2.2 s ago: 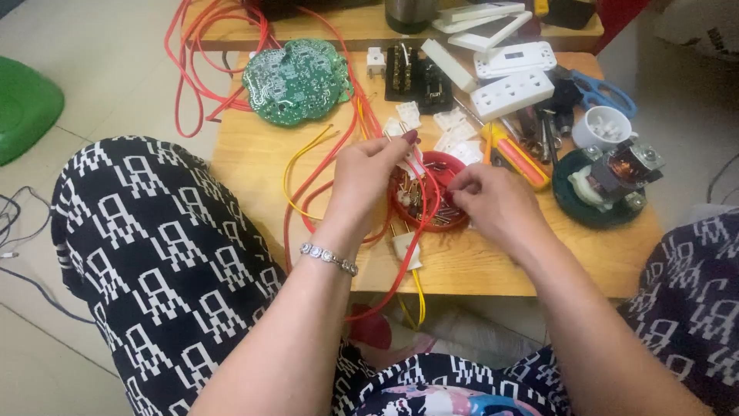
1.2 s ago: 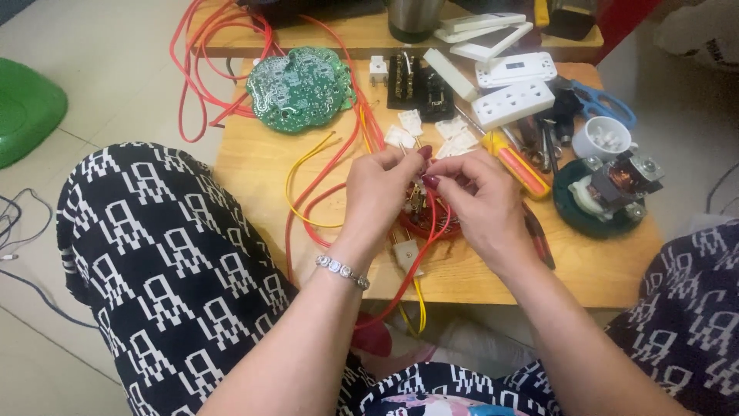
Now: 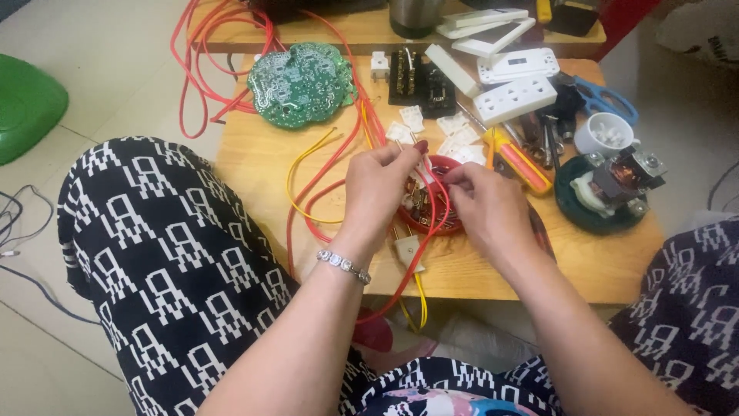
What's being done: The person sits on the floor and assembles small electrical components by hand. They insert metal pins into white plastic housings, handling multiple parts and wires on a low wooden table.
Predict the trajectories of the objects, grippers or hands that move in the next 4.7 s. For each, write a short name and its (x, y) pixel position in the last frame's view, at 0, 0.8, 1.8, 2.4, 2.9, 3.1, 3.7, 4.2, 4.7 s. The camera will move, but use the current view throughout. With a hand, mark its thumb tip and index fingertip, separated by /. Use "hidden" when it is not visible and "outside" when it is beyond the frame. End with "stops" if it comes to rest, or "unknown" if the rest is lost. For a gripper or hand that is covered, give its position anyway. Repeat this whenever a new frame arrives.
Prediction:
left hand: (421, 151)/(421, 170) (422, 148)/(421, 167) (421, 145)/(421, 160) (426, 145)/(423, 155) (430, 143)/(427, 151) (432, 142)/(428, 149) (433, 155)/(428, 153) stops
right hand: (453, 191)/(445, 181) (458, 175)/(449, 183) (437, 183)/(431, 170) (440, 182)/(425, 176) (438, 178)/(425, 178) (437, 173)/(426, 177) (432, 179)/(425, 185) (435, 181)/(426, 184) (433, 190)/(423, 193)

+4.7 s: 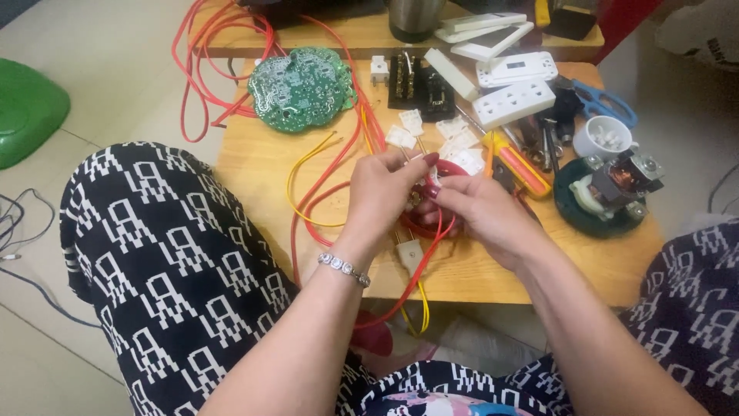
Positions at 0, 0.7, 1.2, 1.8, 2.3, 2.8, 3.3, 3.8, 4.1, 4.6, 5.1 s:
small metal screw: hidden hidden hidden (449, 181) (446, 178) (444, 181) (439, 180) (444, 186) (442, 183) (433, 192) hidden
left hand: (425, 164)/(427, 160) (421, 180)/(423, 175) (426, 181)/(426, 177) (424, 180)/(424, 175) (424, 181)/(424, 177) (427, 180)/(425, 177) (422, 181)/(421, 176) (423, 184)/(423, 179) (425, 184)/(425, 178) (437, 178)/(431, 176) (435, 181)/(434, 177)
right hand: (433, 193)/(423, 196) (465, 206)/(461, 199) (466, 199)/(463, 192) (466, 196)/(455, 179) (459, 190)/(453, 178) (458, 195)/(450, 182) (456, 194)/(445, 182) (452, 199)/(450, 187) (459, 196)/(453, 181) (444, 200)/(436, 189) (445, 197)/(437, 186)

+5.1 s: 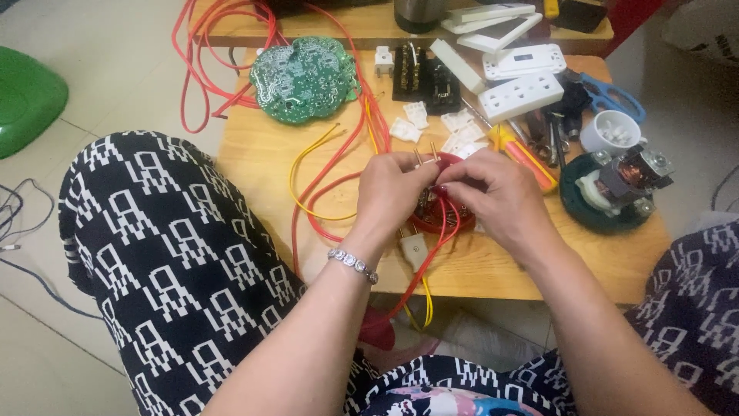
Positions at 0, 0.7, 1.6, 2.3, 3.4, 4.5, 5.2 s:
left hand: (438, 174)/(436, 171) (442, 174)/(438, 168) (442, 172)/(437, 169) (433, 161)/(429, 154) (442, 151)/(431, 150) (444, 154)/(435, 155) (434, 155)/(431, 152)
right hand: (447, 191)/(440, 180) (450, 190)/(456, 176) (448, 186)/(446, 179) (444, 178)/(452, 163) (450, 174)/(450, 173) (442, 173)/(442, 171) (451, 178)/(447, 170)

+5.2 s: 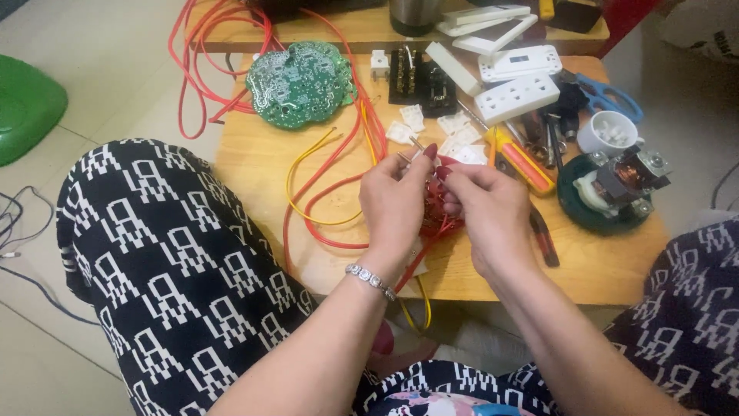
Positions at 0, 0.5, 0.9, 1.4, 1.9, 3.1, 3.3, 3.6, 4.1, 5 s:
left hand: (430, 159)/(428, 156) (432, 162)/(428, 165) (433, 157)/(427, 159) (433, 159)/(428, 161) (429, 162)/(426, 167) (438, 150)/(428, 154) (436, 150)/(429, 156) (431, 143)/(427, 149) (431, 145)/(428, 154) (430, 154)/(426, 166)
right hand: (447, 181)/(443, 173) (447, 179)/(445, 172) (449, 177)/(443, 170) (441, 175)/(439, 169) (442, 187)/(440, 179) (440, 175)/(441, 165) (448, 177)/(457, 157) (444, 173)/(441, 161) (438, 171)/(436, 160) (459, 168)/(459, 164)

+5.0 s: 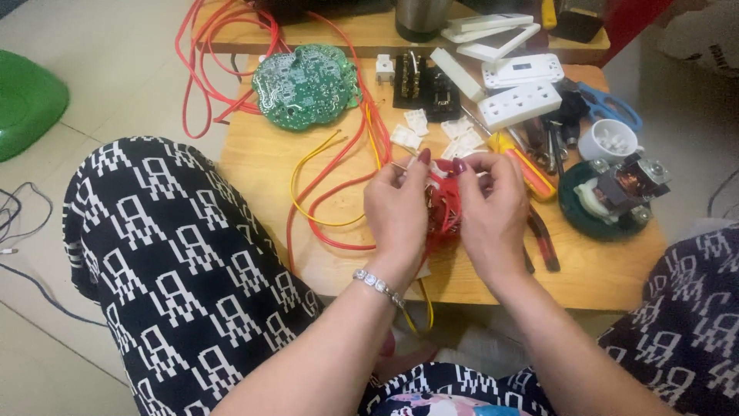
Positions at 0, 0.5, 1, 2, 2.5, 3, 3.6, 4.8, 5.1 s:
white two-pin plug with red cord: (425, 169) (410, 165) (413, 171) (412, 172) (413, 172) (419, 172) (423, 171) (432, 163) (429, 163)
left hand: (433, 158)/(428, 170) (410, 152)/(408, 164) (409, 159)/(407, 170) (410, 159)/(410, 172) (412, 160)/(410, 171) (415, 161)/(411, 171) (427, 159)/(423, 173) (440, 148)/(433, 152) (433, 143)/(428, 152)
right hand: (461, 173)/(462, 168) (451, 229)/(442, 228) (438, 231)/(440, 228) (441, 228)/(443, 218) (451, 210)/(441, 193) (441, 182)/(443, 172) (428, 180)/(432, 169) (446, 167)/(459, 155) (435, 173)/(438, 164)

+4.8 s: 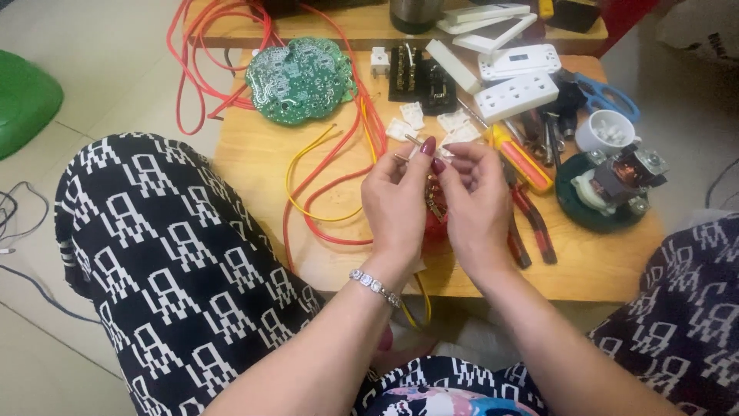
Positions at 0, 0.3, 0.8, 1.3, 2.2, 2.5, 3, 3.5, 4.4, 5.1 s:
white two-pin plug with red cord: (427, 158) (424, 159) (435, 162) (426, 166) (419, 165) (422, 166) (424, 169) (427, 176) stops
left hand: (435, 143)/(428, 148) (427, 139)/(422, 148) (441, 159)/(437, 158) (429, 155)/(425, 157) (428, 155)/(420, 166) (433, 162)/(423, 171) (434, 163)/(429, 163) (432, 173)/(433, 168) (428, 174)/(429, 171) (434, 173)/(430, 172)
right hand: (441, 163)/(454, 151) (430, 169)/(433, 160) (435, 178)/(429, 194) (426, 179)/(425, 205) (427, 185)/(423, 196) (426, 184)/(419, 189) (431, 186)/(432, 199) (429, 188)/(425, 197) (435, 191)/(430, 200) (431, 191)/(434, 206)

